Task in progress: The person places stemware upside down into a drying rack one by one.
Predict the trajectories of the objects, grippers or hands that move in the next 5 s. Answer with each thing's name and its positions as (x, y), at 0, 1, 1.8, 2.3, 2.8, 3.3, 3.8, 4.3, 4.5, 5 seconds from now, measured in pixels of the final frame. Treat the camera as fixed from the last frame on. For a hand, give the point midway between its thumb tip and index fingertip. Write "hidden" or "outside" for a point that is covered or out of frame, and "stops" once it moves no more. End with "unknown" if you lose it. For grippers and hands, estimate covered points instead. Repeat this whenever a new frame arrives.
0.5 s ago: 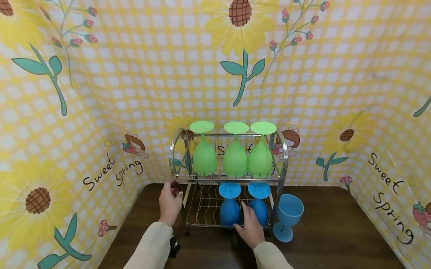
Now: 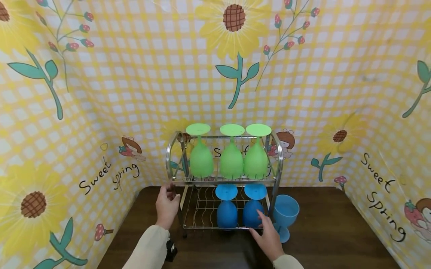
light blue plastic goblet: (285, 217) (285, 217) (283, 216) (288, 226) (271, 241) (253, 252) (242, 251) (239, 239) (239, 236) (245, 233)
left hand: (169, 190) (253, 237) (256, 230) (255, 225) (253, 228) (239, 240) (226, 245) (218, 237) (219, 236) (225, 237)
right hand: (245, 219) (288, 219) (276, 210) (279, 218) (259, 236) (237, 249) (226, 248) (241, 242) (244, 239) (244, 232)

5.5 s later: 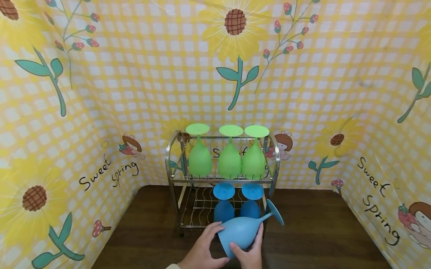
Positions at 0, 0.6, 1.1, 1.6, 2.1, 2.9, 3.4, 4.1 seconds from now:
light blue plastic goblet: (244, 231) (236, 229) (221, 225) (218, 220) (216, 217) (208, 214) (202, 211) hidden
left hand: (221, 238) (202, 216) (163, 186) (168, 184) stops
right hand: (241, 227) (232, 227) (216, 226) (211, 221) (208, 219) (201, 216) (196, 214) unknown

